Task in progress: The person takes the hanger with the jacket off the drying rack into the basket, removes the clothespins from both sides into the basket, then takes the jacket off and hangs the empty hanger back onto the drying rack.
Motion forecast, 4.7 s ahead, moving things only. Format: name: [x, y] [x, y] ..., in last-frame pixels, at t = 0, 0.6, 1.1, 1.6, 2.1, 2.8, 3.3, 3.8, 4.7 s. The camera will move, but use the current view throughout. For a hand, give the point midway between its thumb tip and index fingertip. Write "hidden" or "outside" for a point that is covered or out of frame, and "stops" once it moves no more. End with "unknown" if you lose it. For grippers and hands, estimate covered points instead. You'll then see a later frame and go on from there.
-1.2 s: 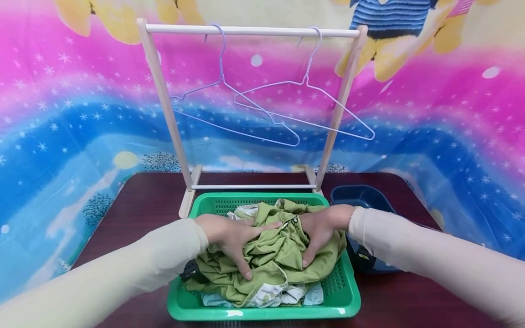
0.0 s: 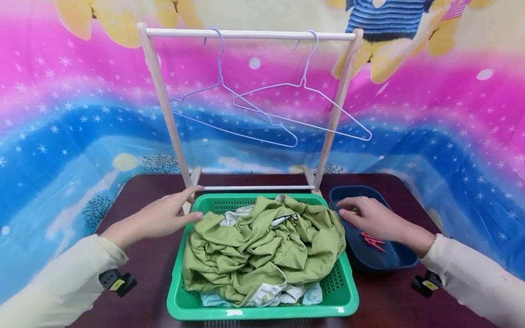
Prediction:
olive green jacket: [264, 249] [264, 249] [263, 247] [261, 236] [260, 225] [258, 213] [258, 207] [257, 202] [257, 201]
green plastic laundry basket: [262, 258] [262, 258] [261, 255] [260, 244] [259, 233] [257, 220] [256, 213] [256, 209] [257, 207]
left hand: [207, 203] [193, 236] [194, 230] [194, 220] [195, 211] [197, 201] [199, 195] [199, 191] [198, 190]
right hand: [338, 210] [337, 226] [339, 227] [332, 219] [326, 205] [321, 197] [319, 192] stops

